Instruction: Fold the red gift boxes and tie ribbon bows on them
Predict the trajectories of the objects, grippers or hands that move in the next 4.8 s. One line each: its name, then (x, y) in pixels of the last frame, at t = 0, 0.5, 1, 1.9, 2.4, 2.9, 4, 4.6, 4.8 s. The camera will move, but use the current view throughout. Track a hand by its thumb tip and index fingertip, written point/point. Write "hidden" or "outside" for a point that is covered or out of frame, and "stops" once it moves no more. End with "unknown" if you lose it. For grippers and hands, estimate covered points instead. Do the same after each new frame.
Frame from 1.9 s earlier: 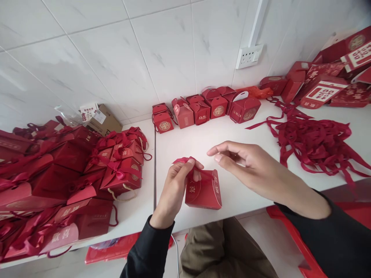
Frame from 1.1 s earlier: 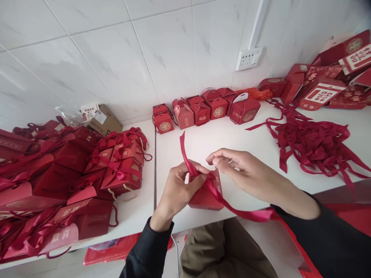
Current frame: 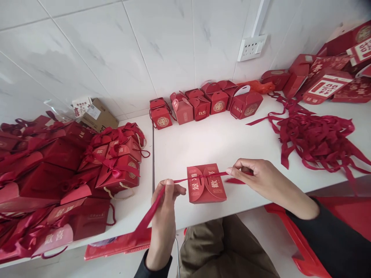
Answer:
red gift box with gold characters: (206, 184) (207, 185) (205, 185) (208, 189) (209, 186) (210, 188) (209, 190) (212, 191) (212, 190)
crimson satin ribbon: (204, 176) (205, 175) (204, 174) (200, 173) (204, 170) (206, 177) (208, 176) (210, 182) (209, 178)
left hand: (171, 178)/(176, 189) (180, 179)/(182, 184) (180, 178)/(183, 181) (197, 172)/(200, 166) (199, 164)/(200, 171) (207, 160)/(208, 167) (209, 167)/(208, 175) (218, 177)/(216, 180) (214, 170)/(208, 185)
right hand: (227, 169)/(236, 179) (228, 174)/(228, 177) (225, 171)/(228, 180) (202, 171)/(198, 173) (212, 165)/(212, 169) (204, 165)/(203, 163) (207, 163)/(209, 167) (206, 166)/(203, 169) (208, 163)/(200, 166)

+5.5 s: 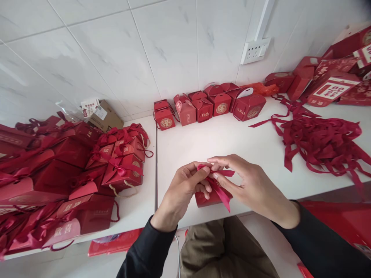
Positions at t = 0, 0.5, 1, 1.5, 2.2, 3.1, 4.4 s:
red gift box with gold characters: (213, 190) (213, 190) (215, 187) (214, 186) (212, 185) (209, 188) (208, 179)
crimson satin ribbon: (212, 178) (211, 177) (211, 177) (209, 178) (209, 181) (209, 180) (207, 170)
left hand: (212, 167)/(212, 172) (214, 176)/(206, 162) (200, 178)/(209, 175) (201, 178)/(204, 179) (210, 206)/(215, 212) (203, 165)/(204, 170) (196, 161)/(200, 162)
right hand: (217, 173)/(207, 163) (216, 173)/(204, 154) (213, 167)/(205, 165) (213, 168)/(212, 175) (211, 161)/(209, 167) (220, 184)/(218, 188) (222, 176)/(221, 163)

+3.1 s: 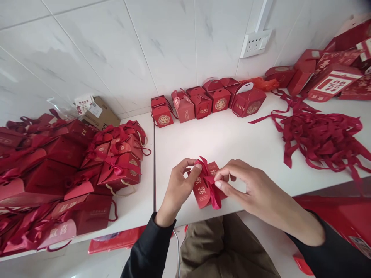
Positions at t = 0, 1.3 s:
red gift box with gold characters: (208, 186) (207, 177)
crimson satin ribbon: (208, 178) (206, 167)
left hand: (202, 163)/(202, 168) (194, 159)/(199, 160)
right hand: (219, 183)/(217, 186) (221, 174)/(220, 161)

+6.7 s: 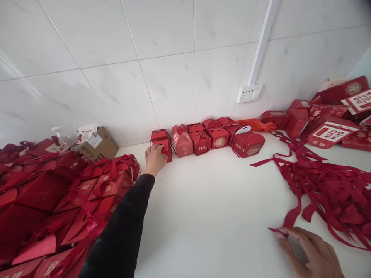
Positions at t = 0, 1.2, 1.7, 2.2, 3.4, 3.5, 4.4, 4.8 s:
red gift box with gold emblem and cord handle: (162, 148) (215, 261) (221, 254) (213, 254) (209, 267) (210, 267) (210, 271) (148, 248)
crimson satin ribbon: (293, 214) (306, 250) (306, 251) (301, 248) (296, 259) (295, 258) (289, 270) (181, 272)
left hand: (163, 156)/(165, 147) (208, 263)/(212, 238) (218, 251)/(216, 238) (208, 242)/(217, 237) (188, 242)/(186, 225) (187, 243)/(186, 227) (174, 227)/(178, 237) (119, 209)/(120, 217)
right hand: (283, 240)/(279, 230) (225, 240)/(227, 247) (220, 234)/(222, 242) (218, 234)/(219, 234) (206, 238)/(206, 247) (205, 237)/(204, 246) (215, 235)/(209, 225) (240, 276)/outside

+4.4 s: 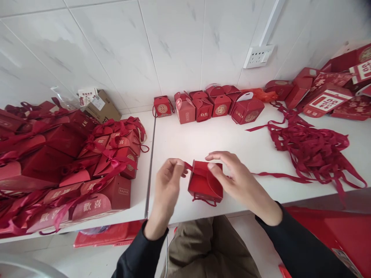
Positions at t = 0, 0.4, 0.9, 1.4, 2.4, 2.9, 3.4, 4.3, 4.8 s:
red gift box with gold emblem and cord handle: (206, 183) (161, 172) (183, 166) (201, 179) (202, 182) (203, 182) (202, 176) (210, 180) (206, 178)
crimson satin ribbon: (260, 175) (186, 185) (160, 144) (200, 168) (214, 171) (215, 172) (214, 170) (210, 138) (204, 127)
left hand: (181, 160)/(183, 167) (136, 145)/(138, 150) (97, 125)/(103, 129) (181, 169)/(185, 161) (179, 166)/(186, 174) (175, 174)/(181, 183) (181, 168)/(181, 158) (213, 150)/(211, 154) (206, 124)/(214, 142)
right hand: (211, 164)/(206, 161) (225, 189)/(223, 196) (202, 173)/(203, 180) (216, 167)/(213, 168) (230, 152)/(229, 149) (235, 156)/(238, 156) (234, 154)/(232, 153) (218, 150)/(207, 123) (218, 140)/(214, 113)

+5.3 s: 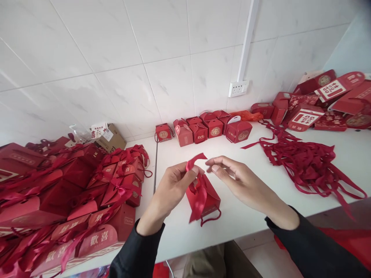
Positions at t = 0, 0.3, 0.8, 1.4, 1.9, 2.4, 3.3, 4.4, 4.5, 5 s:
red gift box with gold emblem and cord handle: (203, 198) (206, 199) (203, 200) (203, 199) (204, 202) (208, 203) (208, 206) (208, 208) (209, 209) (216, 215)
crimson satin ribbon: (198, 179) (200, 179) (198, 180) (201, 192) (204, 196) (207, 197) (202, 190) (207, 193) (207, 193) (215, 204)
left hand: (199, 167)/(205, 175) (187, 181)/(200, 169) (189, 187)/(195, 181) (182, 198)/(184, 192) (176, 195)/(181, 201) (195, 188)/(185, 189) (195, 185)/(193, 178) (203, 183)/(204, 189) (204, 184)/(207, 189) (216, 194)/(215, 205)
right hand: (213, 166)/(205, 167) (202, 176)/(194, 176) (210, 169)/(213, 175) (216, 186)/(212, 181) (221, 187)/(223, 193) (218, 189)/(220, 196) (204, 191)/(198, 186) (208, 187)/(209, 190) (208, 188)/(208, 191) (204, 185)/(203, 186)

